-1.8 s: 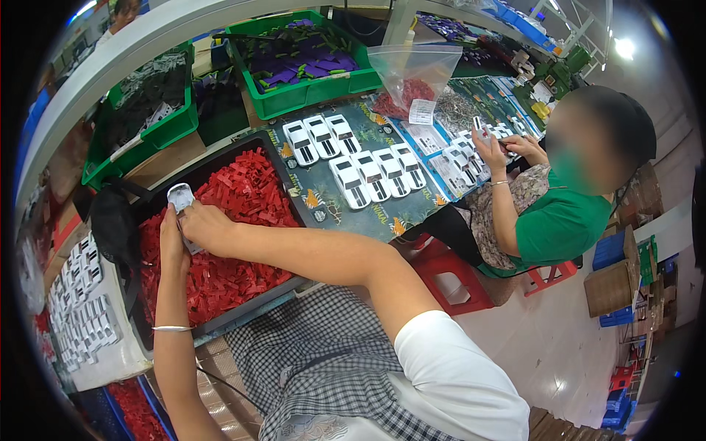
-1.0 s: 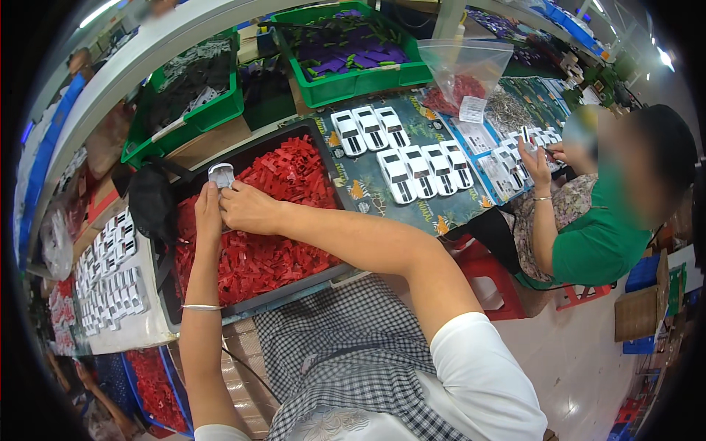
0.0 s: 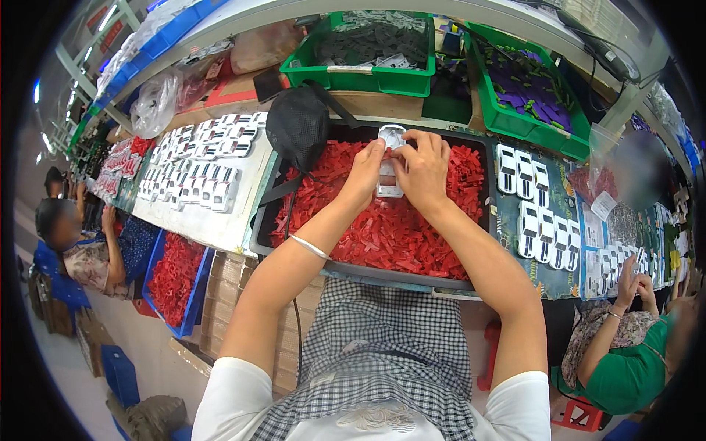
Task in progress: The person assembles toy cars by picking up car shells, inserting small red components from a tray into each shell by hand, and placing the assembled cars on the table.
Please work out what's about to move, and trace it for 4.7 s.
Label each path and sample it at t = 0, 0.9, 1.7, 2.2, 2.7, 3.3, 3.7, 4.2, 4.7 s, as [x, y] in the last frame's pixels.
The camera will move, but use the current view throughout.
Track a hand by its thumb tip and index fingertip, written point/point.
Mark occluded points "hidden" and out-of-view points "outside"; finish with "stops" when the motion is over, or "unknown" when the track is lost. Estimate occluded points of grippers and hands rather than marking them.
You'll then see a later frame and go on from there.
white toy car shell: [389, 162] [394, 168] [396, 169] [390, 163] [241, 175] [223, 188] [211, 190] stops
left hand: [381, 140]/[395, 144] [396, 157]/[400, 157] [398, 157]/[400, 160] [390, 156]/[392, 152] [256, 183]/[242, 165] [240, 188]/[228, 176] [235, 222]/[229, 215] [349, 331]/[360, 318] [361, 315]/[362, 310]
right hand: [398, 161]/[399, 154] [401, 156]/[406, 133] [402, 155]/[407, 135] [398, 151]/[401, 135] [405, 146]/[405, 125] [427, 147]/[426, 136] [426, 146]/[424, 135] [445, 143]/[443, 131] [523, 249]/[534, 221]

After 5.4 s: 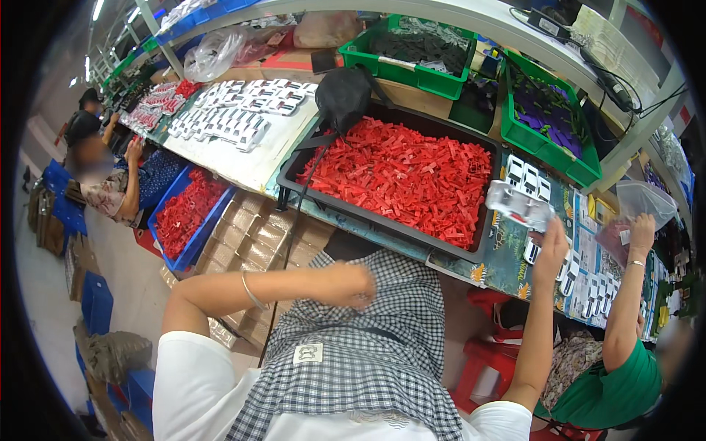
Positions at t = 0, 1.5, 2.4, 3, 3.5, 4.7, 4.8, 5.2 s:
white toy car shell: [518, 205] [414, 145] [412, 143] [415, 152] [416, 152] [283, 130] [279, 139] [262, 137]
left hand: [364, 305]/[367, 297] [414, 127]/[427, 134] [418, 134]/[426, 135] [420, 144]/[420, 139] [421, 147]/[421, 140] [293, 142]/[291, 119] [288, 149]/[286, 130] [276, 143]/[271, 127]
right hand: [552, 223]/[544, 215] [426, 150]/[422, 141] [423, 144]/[428, 131] [425, 146]/[429, 132] [424, 148]/[429, 135] [532, 254]/[548, 243] [529, 256]/[548, 246] [540, 263]/[552, 249]

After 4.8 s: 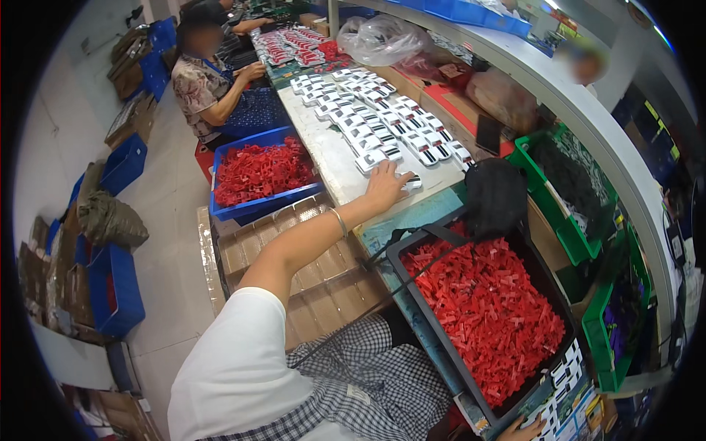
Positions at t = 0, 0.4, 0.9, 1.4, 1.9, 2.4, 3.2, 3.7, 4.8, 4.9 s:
white toy car shell: [404, 182] [386, 165] [379, 152] stops
white toy car shell: [536, 421] [539, 423] [558, 414] [525, 292] [522, 265] [521, 272] [525, 294] [524, 297] stops
left hand: [403, 194]/[414, 175] [393, 178]/[399, 159] [482, 212]/[496, 191] [532, 287]/[532, 288] [530, 244]/[533, 256] [528, 250]/[529, 259] [530, 280]/[534, 284] [527, 287]/[529, 286] stops
right hand: [523, 416]/[542, 417] [526, 427]/[542, 422] [557, 433]/[564, 425] [540, 317]/[544, 308] [515, 307]/[519, 301] [537, 298]/[541, 293] [531, 292]/[536, 289] [532, 292]/[547, 277] [529, 292]/[536, 286] [529, 292]/[536, 286]

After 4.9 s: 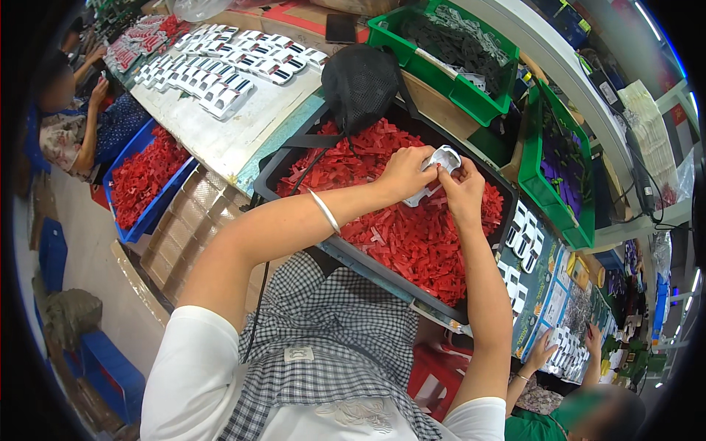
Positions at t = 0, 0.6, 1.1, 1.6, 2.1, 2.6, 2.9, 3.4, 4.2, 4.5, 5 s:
white toy car shell: [432, 176] [372, 96] [268, 117] [228, 95] [232, 100] stops
white toy car shell: [505, 276] [505, 296] [505, 309] [506, 291] [436, 240] [418, 160] [423, 167] [418, 160] [428, 172] [427, 173] [431, 177]
left hand: [436, 167]/[430, 163] [380, 106]/[374, 89] [278, 126]/[276, 103] [246, 97]/[238, 82] [458, 242]/[476, 218] [426, 139]/[430, 144] [432, 150]/[434, 148] [418, 154]/[425, 143] [425, 148]/[429, 154] [426, 153]/[431, 158] [428, 163]/[435, 158]
right hand: [439, 168]/[446, 160] [504, 224]/[512, 211] [481, 313]/[502, 291] [522, 312]/[516, 306] [480, 222]/[472, 215] [456, 216]/[456, 209] [459, 162]/[462, 159] [424, 173]/[427, 164] [434, 172]/[436, 164] [436, 174]/[437, 165] [438, 177]/[436, 169]

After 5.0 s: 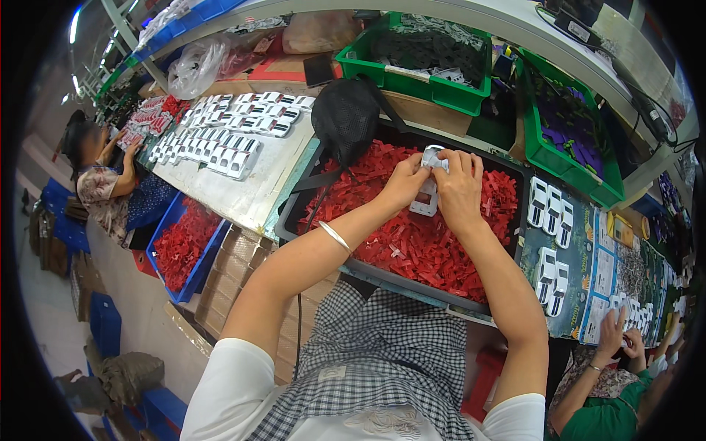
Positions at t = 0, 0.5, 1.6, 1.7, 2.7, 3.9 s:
white toy car shell: [429, 180] [424, 174] [441, 178] [440, 179] [446, 183] [433, 181]
left hand: [428, 168]/[435, 161] [428, 163]/[430, 158] [449, 168]/[444, 160] [449, 169]/[444, 160] [456, 171]/[452, 162] [435, 173]/[435, 160]
right hand: [441, 178]/[437, 171] [437, 172]/[436, 164] [458, 157]/[460, 142] [456, 158]/[460, 143] [458, 162]/[462, 148] [441, 171]/[446, 153]

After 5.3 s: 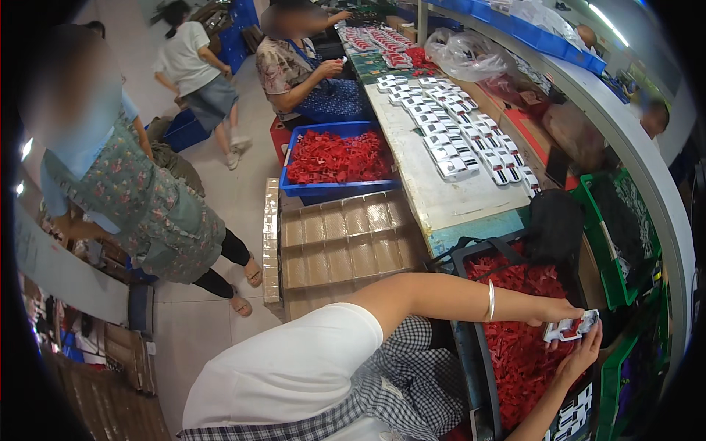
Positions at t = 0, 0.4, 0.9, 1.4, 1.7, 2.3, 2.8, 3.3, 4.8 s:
white toy car shell: [571, 326] [515, 201] [466, 178] stops
white toy car shell: outside outside outside outside outside [524, 439] [576, 333] [548, 311] [546, 317]
left hand: [581, 311]/[575, 329] [511, 212]/[511, 193] [468, 190]/[469, 170] [522, 188]/[533, 176] [558, 402]/[570, 413] [513, 435]/outside [590, 318]/[595, 319] [561, 287]/[564, 299] [558, 315]/[564, 312]
right hand: [595, 328]/[598, 319] [576, 328]/[581, 319] [543, 341]/[549, 329] [537, 330]/[542, 324] [532, 318]/[542, 304] [526, 325]/[531, 321] [553, 318]/[560, 311] [549, 316]/[556, 312] [559, 317]/[569, 306]

